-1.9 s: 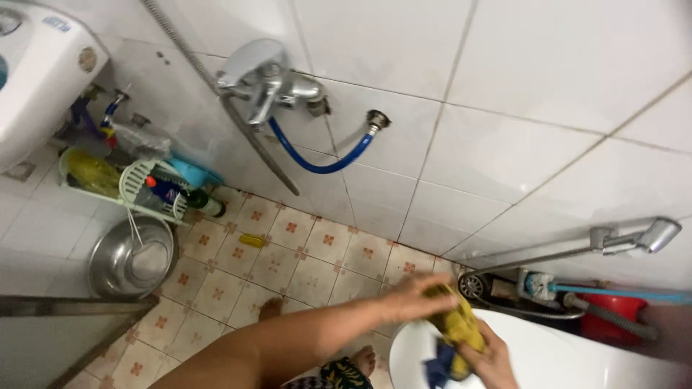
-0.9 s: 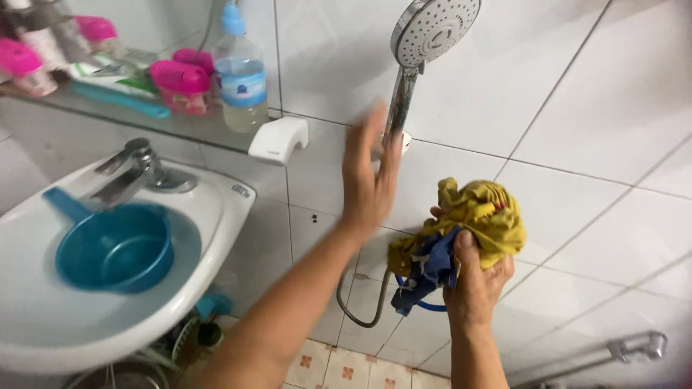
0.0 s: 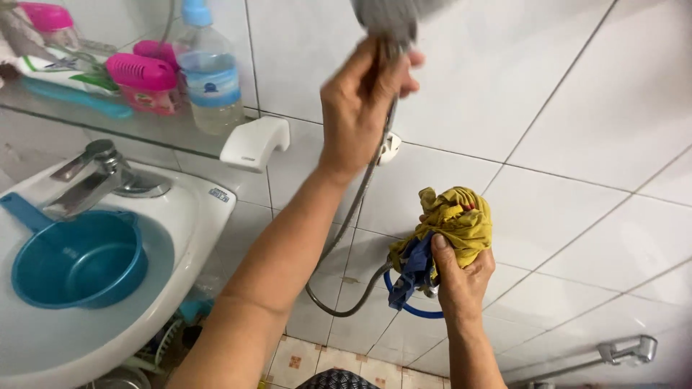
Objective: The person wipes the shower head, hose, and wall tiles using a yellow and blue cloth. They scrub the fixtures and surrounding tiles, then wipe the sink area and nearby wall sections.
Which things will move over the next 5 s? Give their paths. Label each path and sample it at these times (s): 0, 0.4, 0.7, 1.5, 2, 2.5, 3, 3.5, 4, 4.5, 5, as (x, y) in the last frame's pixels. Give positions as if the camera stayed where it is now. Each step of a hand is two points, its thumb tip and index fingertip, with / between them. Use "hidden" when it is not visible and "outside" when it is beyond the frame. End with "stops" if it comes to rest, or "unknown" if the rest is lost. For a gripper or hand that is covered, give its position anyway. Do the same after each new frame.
yellow and blue cloth: (446, 238) (440, 226) (440, 225) (406, 147) (384, 165) (473, 166) (470, 153) (444, 160) (487, 156) (512, 215) (422, 201)
chrome handheld shower head with hose: (391, 19) (398, 60) (403, 63) (405, 69) (397, 47) (433, 97) (425, 134) (432, 144) (439, 155) (410, 164) (408, 137)
left hand: (402, 61)/(414, 45) (402, 27)/(419, 29) (412, 20)/(422, 35) (416, 47)/(428, 55) (401, 69)/(402, 45) (411, 161)/(407, 122) (402, 201)/(399, 161) (398, 209)/(392, 165) (403, 210)/(413, 177) (395, 215)/(425, 199) (410, 241)/(428, 227)
right hand: (440, 234)/(450, 214) (431, 224)/(444, 201) (430, 226)/(444, 205) (401, 149)/(411, 123) (378, 159)/(401, 125) (468, 174)/(478, 152) (486, 114)/(498, 94) (410, 118)/(421, 108) (521, 119)/(497, 105) (503, 217)/(511, 197) (449, 182)/(489, 148)

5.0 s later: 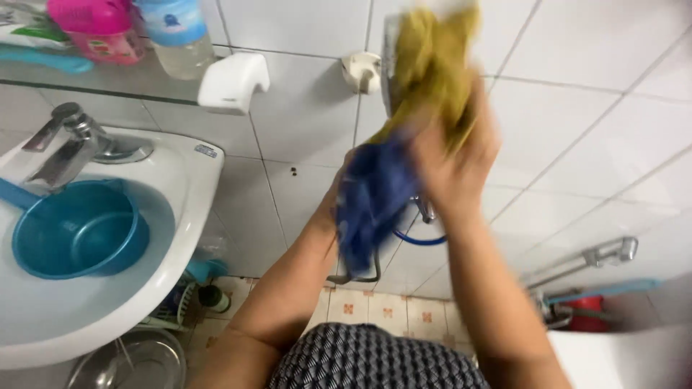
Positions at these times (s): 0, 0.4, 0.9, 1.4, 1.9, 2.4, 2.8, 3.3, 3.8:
yellow and blue cloth: (411, 130) (481, 119) (422, 149) (421, 168) (388, 190) (361, 205) (369, 168) (417, 140) (384, 161)
chrome handheld shower head with hose: (391, 70) (430, 132) (407, 115) (393, 139) (355, 151) (366, 131) (363, 131) (359, 132) (354, 132)
left hand: (402, 178)/(419, 164) (409, 175)/(428, 189) (407, 175)/(420, 159) (409, 197)/(407, 170) (396, 232)/(384, 189) (376, 226)/(383, 215) (387, 215)/(395, 211) (385, 197)/(394, 206) (364, 181)/(378, 172)
right hand: (437, 105)/(476, 64) (463, 78)/(456, 65) (449, 112)/(456, 103) (423, 155)/(434, 130) (382, 202)/(423, 176) (371, 204)/(399, 175) (403, 150)/(430, 122) (434, 135)/(453, 109) (383, 146)/(396, 117)

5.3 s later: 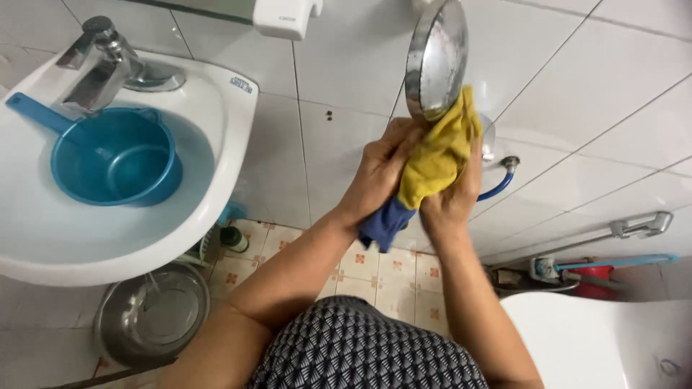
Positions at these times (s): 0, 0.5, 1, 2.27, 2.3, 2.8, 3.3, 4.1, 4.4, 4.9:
yellow and blue cloth: (430, 168) (441, 151) (424, 167) (363, 239) (363, 244) (432, 129) (432, 111) (409, 138) (403, 136) (391, 145)
chrome handheld shower head with hose: (436, 67) (419, 78) (419, 67) (414, 42) (419, 38) (403, 45) (423, 71) (384, 86) (374, 79) (350, 74)
left hand: (416, 134)/(434, 126) (437, 140)/(433, 128) (421, 124)/(434, 122) (409, 95)/(435, 114) (408, 93)/(434, 112) (409, 124)/(412, 119) (414, 148)/(417, 139) (387, 147)/(390, 143) (373, 139)/(374, 132) (346, 126)/(352, 136)
right hand: (412, 154)/(448, 120) (411, 141)/(453, 115) (413, 153)/(437, 124) (369, 220)/(378, 210) (372, 227)/(379, 216) (410, 150)/(466, 108) (419, 120)/(453, 92) (427, 120)/(439, 92) (408, 115)/(401, 117) (401, 127)/(410, 101)

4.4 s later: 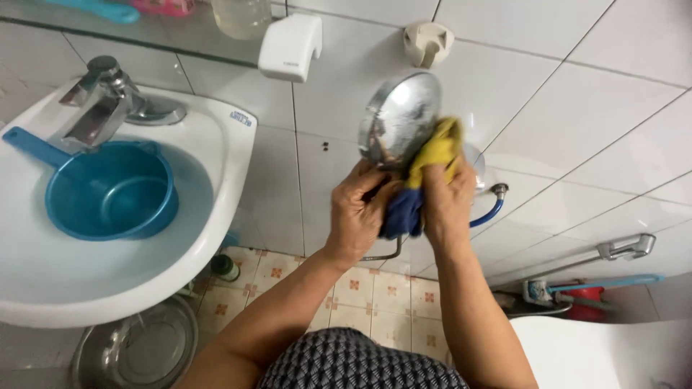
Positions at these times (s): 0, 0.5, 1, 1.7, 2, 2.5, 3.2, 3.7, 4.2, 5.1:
yellow and blue cloth: (425, 175) (415, 185) (437, 44) (445, 54) (437, 63) (421, 60) (462, 74) (438, 108) (380, 103) (389, 167)
chrome handheld shower head with hose: (400, 124) (377, 119) (373, 84) (374, 76) (375, 76) (369, 75) (380, 73) (397, 87) (430, 84) (385, 80)
left hand: (399, 180)/(399, 174) (374, 169)/(379, 177) (380, 138)/(386, 133) (374, 128)/(382, 128) (370, 125)/(379, 126) (363, 123)/(373, 126) (365, 123)/(381, 118) (386, 141)/(386, 146) (391, 158)/(390, 152) (379, 136)/(384, 137)
right hand: (430, 157)/(422, 157) (425, 168)/(433, 144) (429, 30)/(436, 11) (456, 44)/(458, 26) (448, 39)/(451, 12) (433, 53)/(426, 16) (469, 53)/(470, 25) (451, 92)/(450, 86) (372, 111)/(363, 97) (392, 156)/(394, 144)

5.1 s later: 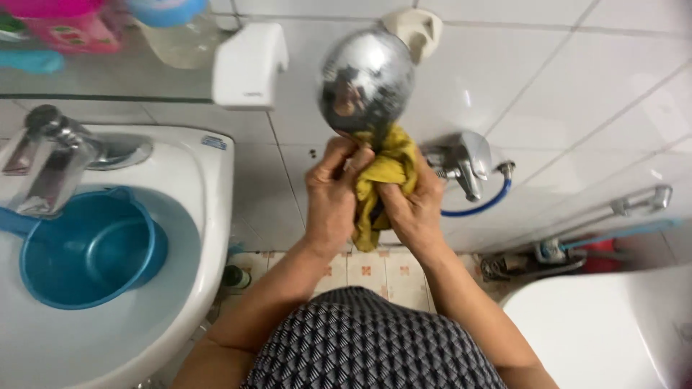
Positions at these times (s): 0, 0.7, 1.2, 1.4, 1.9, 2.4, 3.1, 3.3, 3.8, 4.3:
yellow and blue cloth: (384, 182) (382, 218) (377, 219) (380, 228) (392, 221) (409, 205) (399, 198) (408, 189) (397, 202) (442, 177)
chrome handheld shower head with hose: (365, 92) (386, 99) (384, 91) (381, 82) (411, 82) (437, 69) (452, 78) (465, 91) (435, 106) (433, 126)
left hand: (368, 156)/(374, 154) (370, 155)/(379, 138) (367, 153)/(378, 136) (368, 145)/(386, 130) (399, 136)/(421, 121) (421, 145)/(433, 128) (406, 151)/(417, 134) (408, 155)/(417, 134) (405, 139)/(419, 129) (409, 156)/(415, 148)
right hand: (386, 170)/(385, 155) (372, 208)/(370, 186) (369, 202)/(370, 181) (377, 216)/(374, 188) (382, 205)/(388, 189) (399, 188)/(408, 163) (420, 160)/(416, 160) (428, 147)/(420, 151) (424, 170)/(412, 164) (464, 134)/(476, 107)

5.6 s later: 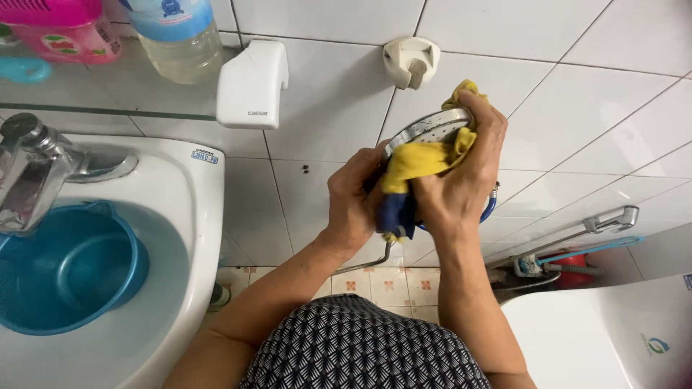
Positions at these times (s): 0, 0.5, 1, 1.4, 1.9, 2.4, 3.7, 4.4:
yellow and blue cloth: (419, 171) (440, 179) (409, 200) (404, 195) (428, 192) (452, 171) (387, 231) (391, 258)
chrome handheld shower head with hose: (427, 132) (425, 144) (421, 132) (430, 133) (429, 134) (429, 150) (439, 114) (405, 108)
left hand: (395, 168)/(396, 148) (401, 176)/(402, 157) (400, 172)/(401, 153) (396, 171)/(396, 149) (397, 169)/(408, 158) (401, 177)/(408, 153) (413, 152)/(418, 141) (402, 147)/(406, 139)
right hand: (431, 139)/(458, 95) (474, 126)/(465, 109) (433, 156)/(441, 132) (404, 149)/(465, 105) (440, 149)/(458, 126) (475, 127)/(464, 108) (383, 198)/(381, 188) (379, 242)/(369, 225)

